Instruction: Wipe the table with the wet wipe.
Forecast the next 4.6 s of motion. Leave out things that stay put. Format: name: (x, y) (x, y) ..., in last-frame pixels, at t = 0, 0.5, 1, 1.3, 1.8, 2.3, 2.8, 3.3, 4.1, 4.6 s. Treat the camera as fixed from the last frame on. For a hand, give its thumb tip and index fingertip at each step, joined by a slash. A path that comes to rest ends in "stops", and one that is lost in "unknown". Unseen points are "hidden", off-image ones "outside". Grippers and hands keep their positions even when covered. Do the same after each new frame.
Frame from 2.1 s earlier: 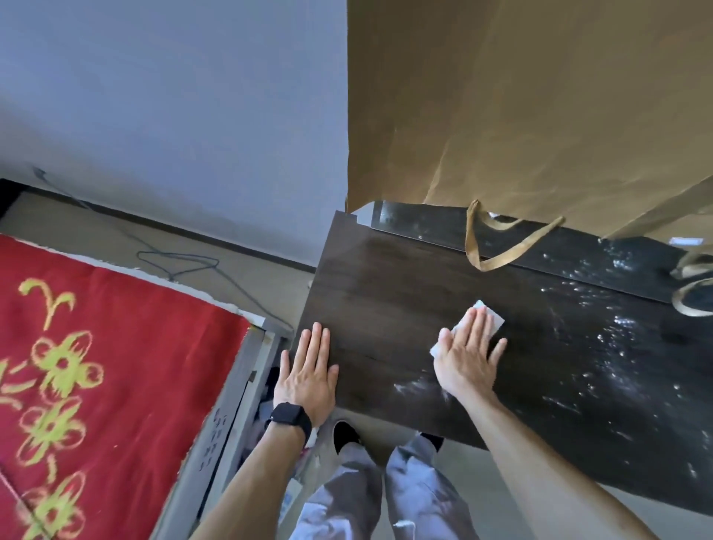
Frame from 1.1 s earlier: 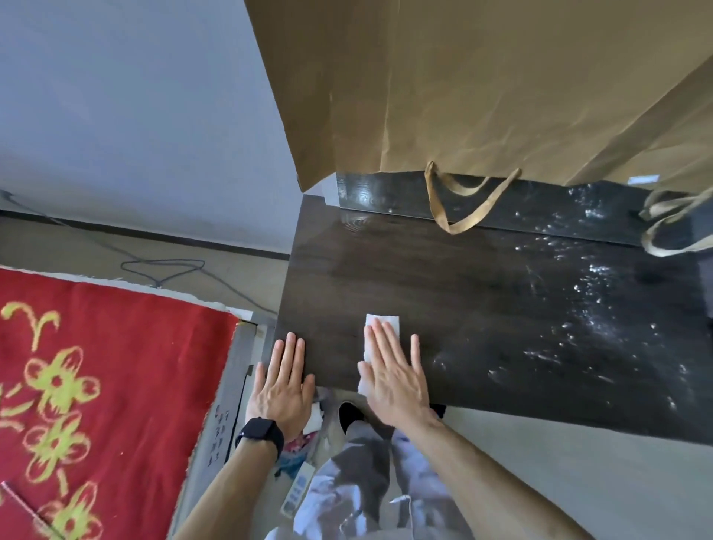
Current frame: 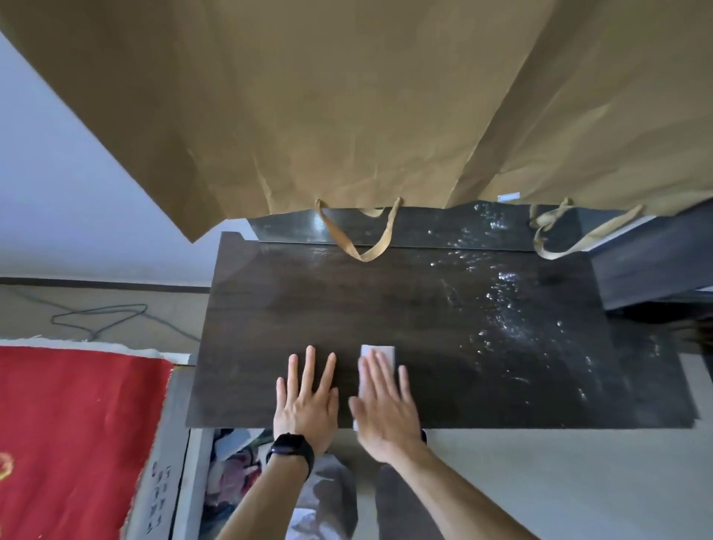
white wet wipe: (375, 376) (421, 358) (463, 307) (390, 282) (417, 274) (420, 273) (460, 268) (464, 266) (578, 276) (428, 306)
left hand: (332, 392)/(328, 359) (349, 375)/(335, 344) (354, 347)/(336, 321) (363, 328)/(343, 302) (365, 327)/(344, 301) (366, 326)/(344, 302) (398, 320)/(368, 298) (399, 320)/(368, 297) (406, 319)/(375, 297) (342, 346)/(318, 321)
right hand: (358, 391)/(368, 358) (403, 383)/(412, 348) (449, 321)/(462, 293) (382, 302)/(379, 272) (402, 293)/(410, 264) (404, 292)/(410, 261) (446, 288)/(451, 259) (453, 277)/(453, 250) (552, 274)/(576, 264) (405, 332)/(421, 300)

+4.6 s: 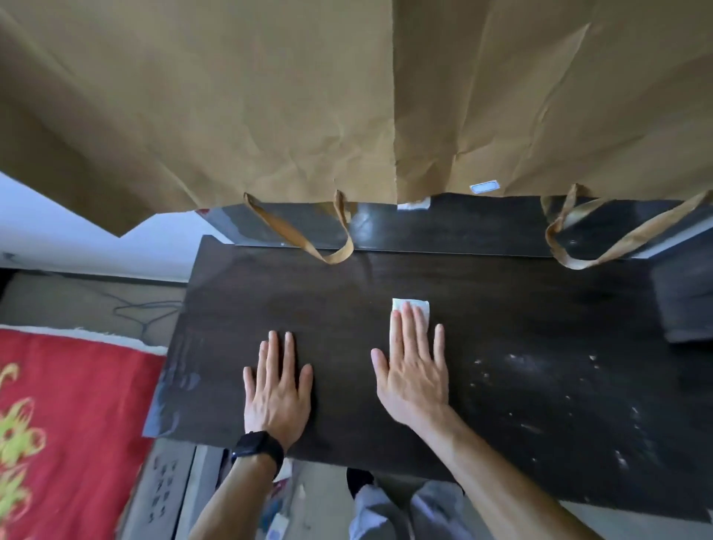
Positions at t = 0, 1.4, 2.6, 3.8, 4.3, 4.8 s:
white wet wipe: (410, 323) (366, 334) (430, 357) (647, 439) (407, 390) (482, 417)
left hand: (304, 365)/(282, 334) (205, 415)/(185, 386) (372, 419)/(368, 375) (427, 412)/(411, 371) (346, 440)/(334, 398) (342, 444)/(333, 401)
right hand: (379, 353)/(402, 315) (340, 359)/(363, 323) (412, 383)/(420, 342) (612, 448)/(636, 416) (380, 421)/(398, 378) (447, 438)/(476, 402)

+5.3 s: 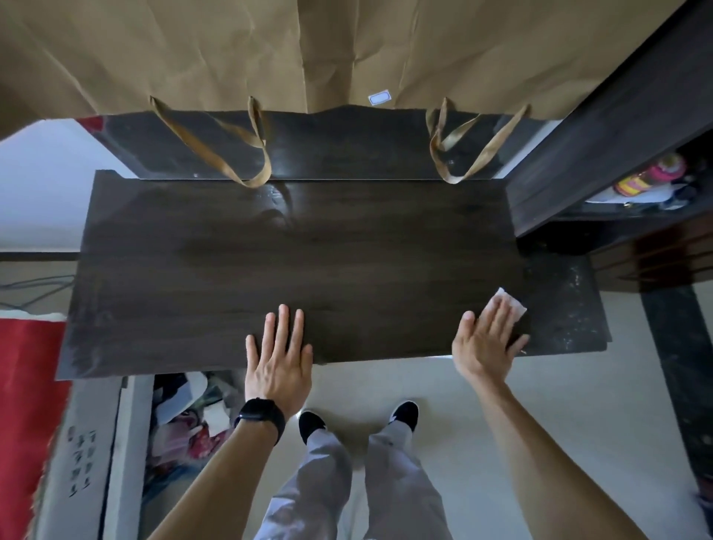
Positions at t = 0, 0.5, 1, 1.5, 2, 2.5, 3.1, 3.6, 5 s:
white wet wipe: (502, 312) (518, 288) (531, 311) (539, 323) (499, 298) (498, 263) (524, 265) (493, 266) (554, 323)
left hand: (305, 343)/(294, 310) (413, 333)/(405, 303) (476, 315)/(448, 285) (511, 282)/(501, 255) stops
right hand: (473, 316)/(495, 301) (495, 300)/(514, 277) (516, 332)/(527, 313) (554, 333)/(533, 320) (511, 300)/(489, 292) (504, 269)/(494, 254) (524, 285)/(521, 263) (491, 289)/(490, 261) (533, 357)/(555, 322)

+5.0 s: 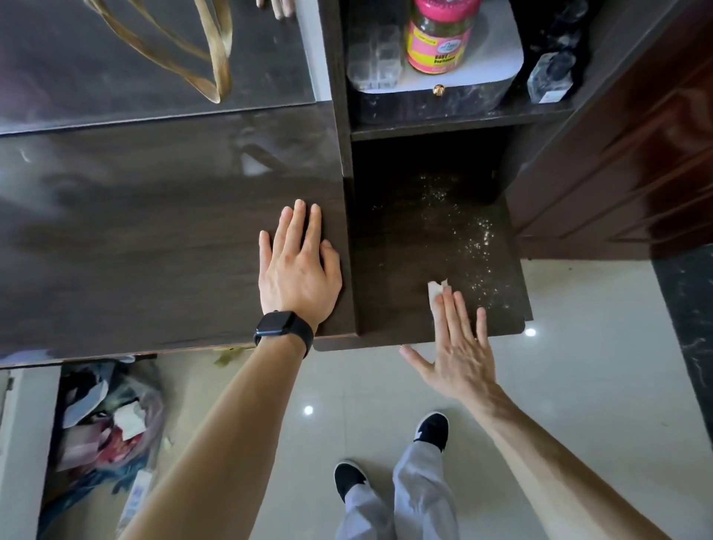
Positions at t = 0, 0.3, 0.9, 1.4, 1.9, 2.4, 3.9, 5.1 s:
white wet wipe: (439, 297) (363, 298) (359, 261) (367, 201) (467, 190) (461, 229) (433, 213) (471, 257)
left hand: (321, 240)/(310, 207) (322, 240)/(311, 206) (330, 235)/(311, 208) (335, 198)/(314, 163) (335, 199)/(313, 165) (334, 199)/(312, 165) (336, 200)/(313, 166) (349, 200)/(314, 166)
right hand: (406, 345)/(444, 296) (338, 381)/(364, 300) (365, 293)/(363, 258) (365, 229)/(370, 195) (431, 201)/(474, 194) (452, 238)/(466, 212) (417, 219)/(438, 197) (453, 262)/(478, 238)

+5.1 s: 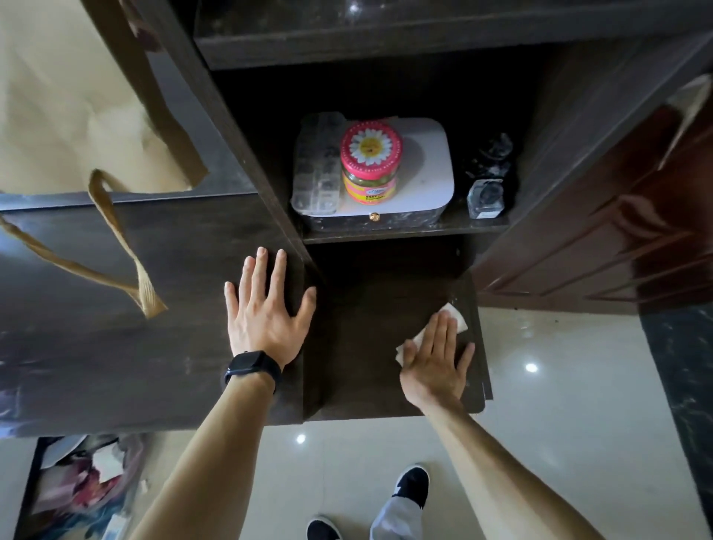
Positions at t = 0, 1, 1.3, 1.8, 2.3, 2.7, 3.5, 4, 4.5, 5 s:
white wet wipe: (432, 334) (438, 344) (441, 331) (465, 372) (393, 351) (461, 369) (463, 358) (375, 356) (424, 339) (455, 326)
left hand: (306, 289)/(277, 254) (302, 291)/(276, 252) (304, 291)/(277, 252) (304, 292)/(277, 252) (306, 293)/(277, 253) (306, 292)/(277, 252) (305, 292)/(276, 253) (304, 294)/(277, 257) (291, 347)/(277, 304) (291, 346)/(276, 300)
right hand: (413, 339)/(440, 315) (420, 348)/(451, 331) (420, 332)/(451, 319) (454, 374)/(483, 361) (372, 357)/(400, 333) (445, 375)/(470, 354) (448, 361)/(476, 346) (353, 370)/(374, 339) (403, 346)/(428, 324) (439, 330)/(463, 311)

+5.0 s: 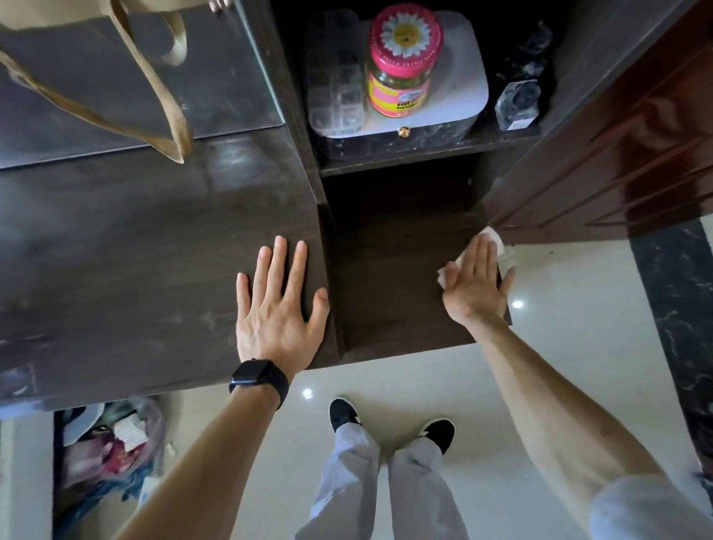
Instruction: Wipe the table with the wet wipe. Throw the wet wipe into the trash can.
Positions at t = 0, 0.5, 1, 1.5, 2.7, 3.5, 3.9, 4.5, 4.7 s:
white wet wipe: (472, 258) (465, 276) (429, 326) (480, 421) outside outside outside outside outside
left hand: (317, 290)/(295, 245) (317, 290)/(295, 247) (317, 290)/(296, 247) (338, 355)/(318, 306) outside outside unknown
right hand: (457, 264)/(479, 243) (445, 283)/(469, 263) (416, 345)/(427, 318) (506, 437)/(499, 438) outside outside outside outside unknown

